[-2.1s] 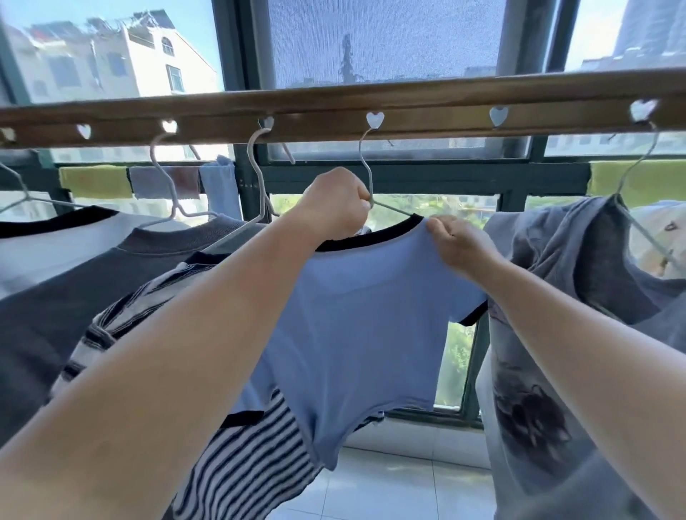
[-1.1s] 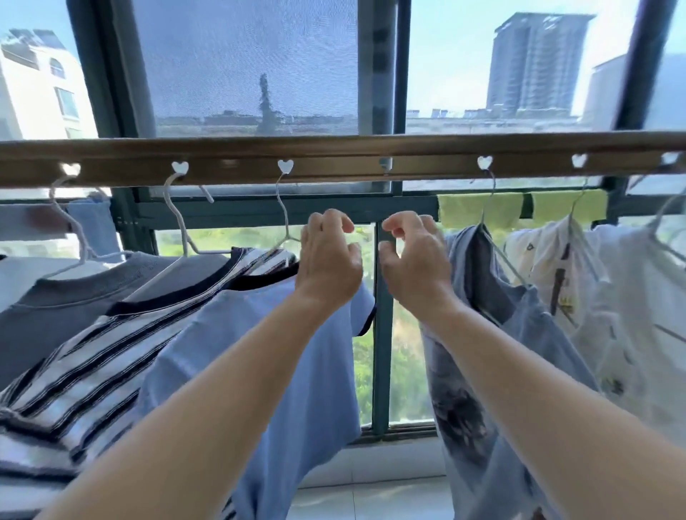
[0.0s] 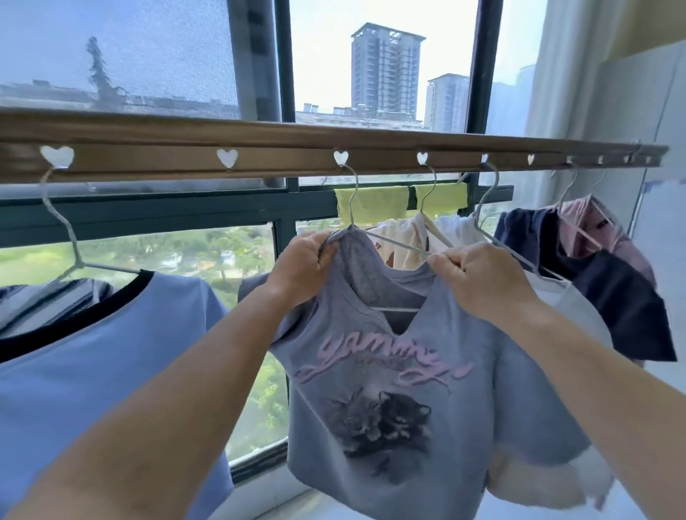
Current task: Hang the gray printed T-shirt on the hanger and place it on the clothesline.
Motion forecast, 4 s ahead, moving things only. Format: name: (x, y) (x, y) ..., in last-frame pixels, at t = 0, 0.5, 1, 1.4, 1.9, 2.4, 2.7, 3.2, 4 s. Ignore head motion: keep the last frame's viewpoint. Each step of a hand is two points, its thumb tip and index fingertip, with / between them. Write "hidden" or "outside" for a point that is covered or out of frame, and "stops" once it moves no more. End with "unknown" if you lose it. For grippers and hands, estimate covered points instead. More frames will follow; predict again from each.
gray printed T-shirt on hanger: (391, 381) (368, 372) (391, 383) (409, 379) (432, 390) (426, 388) (418, 386) (383, 397) (308, 385)
left hand: (333, 241)/(339, 251) (316, 242)/(313, 261) (328, 294)/(306, 254) (297, 252)/(298, 257) (305, 250)/(309, 250) (381, 249)/(386, 248) (380, 235)/(386, 236) (350, 243)/(360, 248) (294, 218)/(287, 207)
right hand: (431, 251)/(457, 283) (407, 227)/(401, 254) (411, 241)/(414, 262) (444, 252)/(439, 271) (512, 250)/(505, 272) (486, 251)/(476, 271) (468, 254)/(457, 268) (471, 283)/(475, 294) (379, 316)/(374, 312)

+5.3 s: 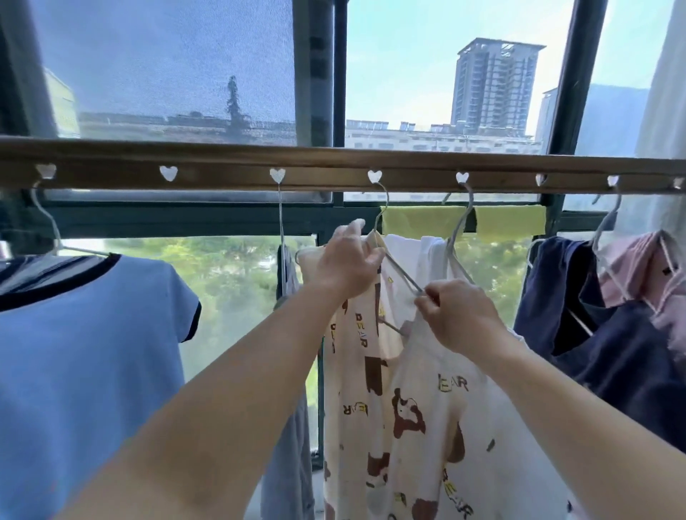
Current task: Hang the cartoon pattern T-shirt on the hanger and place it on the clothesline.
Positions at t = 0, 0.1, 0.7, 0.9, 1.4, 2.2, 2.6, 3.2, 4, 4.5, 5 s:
cartoon bear T-shirt on hanger: (386, 397) (404, 404) (465, 398) (469, 391) (467, 387) (514, 391) (511, 399) (503, 406) (492, 402) (512, 413) (513, 421)
left hand: (381, 247)/(361, 220) (386, 243)/(370, 230) (395, 246)/(407, 256) (406, 249)/(416, 256) (438, 251)/(440, 256) (405, 238)/(404, 242) (409, 260)/(424, 257) (399, 250)/(402, 257) (408, 253)/(408, 248) (411, 280)/(420, 274) (383, 274)/(395, 274)
right hand: (419, 289)/(421, 304) (435, 288)/(436, 312) (499, 263)/(516, 294) (498, 250)/(512, 277) (477, 262)/(487, 289) (550, 260)/(546, 281) (563, 264)/(560, 288) (539, 263)/(546, 291) (517, 263)/(520, 292) (524, 265)/(526, 293) (532, 267)/(536, 297)

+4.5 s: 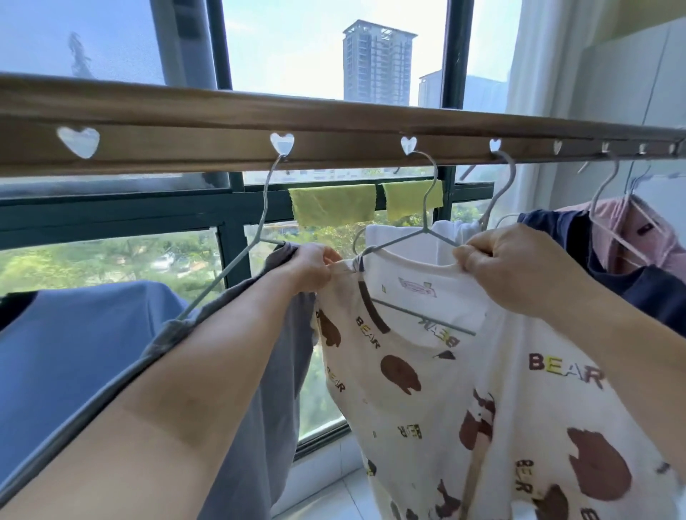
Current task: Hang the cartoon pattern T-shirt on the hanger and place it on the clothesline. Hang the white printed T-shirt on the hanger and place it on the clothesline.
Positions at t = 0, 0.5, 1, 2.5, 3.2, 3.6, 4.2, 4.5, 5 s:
cartoon bear T-shirt on hanger: (450, 391) (448, 396) (428, 399) (370, 430) (324, 416) (387, 346) stops
white feather-print T-shirt on hanger: (418, 241) (418, 241) (418, 241) (418, 241) (418, 241) (418, 241) (535, 390) (551, 359) (558, 354)
left hand: (334, 270)/(342, 262) (301, 267)/(315, 265) (306, 257)/(330, 250) (347, 225)/(352, 244) (332, 231)/(335, 224) (311, 229)/(271, 186) (358, 253)/(352, 229) (409, 223)/(405, 217) (451, 217)/(449, 229)
right hand: (457, 243)/(461, 273) (465, 244)/(471, 277) (445, 248)/(457, 282) (451, 301)/(475, 327) (340, 323)/(334, 338) (406, 293)/(392, 267) (484, 278)/(470, 282) (525, 268)/(512, 277) (518, 232)/(512, 238)

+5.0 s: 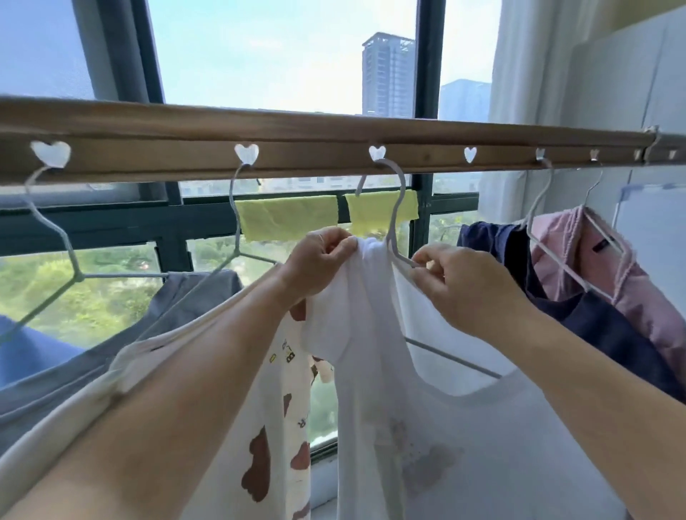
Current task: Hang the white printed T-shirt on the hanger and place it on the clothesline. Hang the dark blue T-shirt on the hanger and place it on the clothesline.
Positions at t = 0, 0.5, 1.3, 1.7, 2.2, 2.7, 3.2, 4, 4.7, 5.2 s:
white feather-print T-shirt on hanger: (439, 429) (427, 396) (416, 414) (412, 411) (395, 418) (386, 399) (373, 394) (318, 425) (309, 429) (330, 442)
dark blue T-shirt on hanger: (590, 327) (590, 327) (590, 327) (590, 327) (590, 327) (590, 327) (590, 327) (590, 327) (590, 327) (491, 354)
left hand: (351, 239)/(353, 252) (326, 217)/(327, 227) (358, 248)/(360, 248) (346, 251)/(352, 255) (342, 251)/(349, 259) (286, 254)/(308, 261) (249, 253)/(262, 257) (296, 244)/(307, 249) (280, 245)/(282, 227) (283, 247)/(272, 217)
right hand: (410, 261)/(410, 268) (443, 255)/(438, 253) (421, 255)/(414, 258) (464, 290)/(466, 299) (426, 257)/(428, 267) (435, 280)/(458, 309) (425, 284)/(450, 311) (337, 305)/(343, 327) (322, 286)/(324, 290) (457, 292)/(465, 286)

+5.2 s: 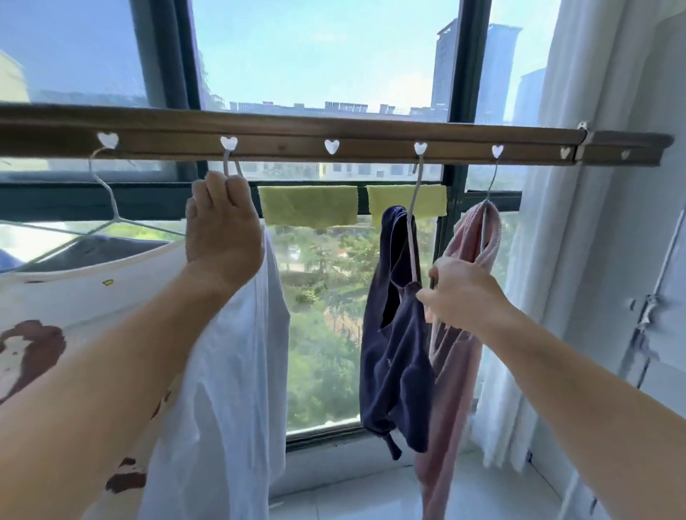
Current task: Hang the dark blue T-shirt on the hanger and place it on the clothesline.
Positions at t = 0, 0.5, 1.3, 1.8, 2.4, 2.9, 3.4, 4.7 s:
white feather-print T-shirt on hanger: (225, 397) (313, 327) stops
dark blue T-shirt on hanger: (397, 343) (455, 356) (462, 345) (459, 339) (458, 334) (454, 336) (448, 341) (408, 334)
left hand: (242, 223)/(234, 195) (375, 229)/(370, 201) (419, 217)/(417, 237) (376, 237)/(383, 235) (354, 220)/(359, 223) (407, 227)/(414, 228) (412, 216)/(411, 222) (416, 182)/(433, 201)
right hand: (418, 285)/(433, 281) (471, 284)/(459, 288) (481, 247)/(480, 261) (499, 248)/(499, 266) (518, 249)/(519, 270) (504, 246)/(507, 266) (503, 245)/(513, 264) (434, 254)/(431, 278)

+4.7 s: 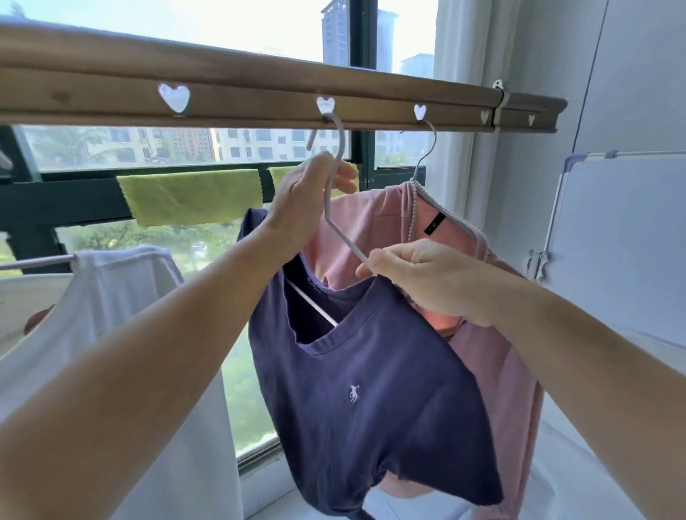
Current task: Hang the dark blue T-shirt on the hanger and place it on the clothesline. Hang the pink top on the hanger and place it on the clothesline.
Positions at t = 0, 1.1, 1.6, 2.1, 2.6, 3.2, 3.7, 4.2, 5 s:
dark blue T-shirt on hanger: (359, 381) (579, 311) stops
pink buttoned top on hanger: (472, 343) (505, 348) (549, 321) (561, 310) (546, 309) (575, 315) (584, 318) (580, 312) (559, 323)
left hand: (333, 153)/(358, 180) (422, 231)/(394, 215) (418, 205)/(413, 213) (450, 197)/(446, 209) (456, 195)/(449, 202) (440, 238)/(426, 226) (467, 236)/(449, 228) (432, 185)/(434, 195) (396, 220)/(406, 219)
right hand: (368, 249)/(366, 278) (454, 234)/(466, 245) (510, 222)/(537, 233) (538, 182)/(535, 202) (531, 171)/(554, 199) (550, 183)/(548, 203) (554, 192)/(553, 217) (575, 192)/(569, 212) (565, 189)/(578, 211)

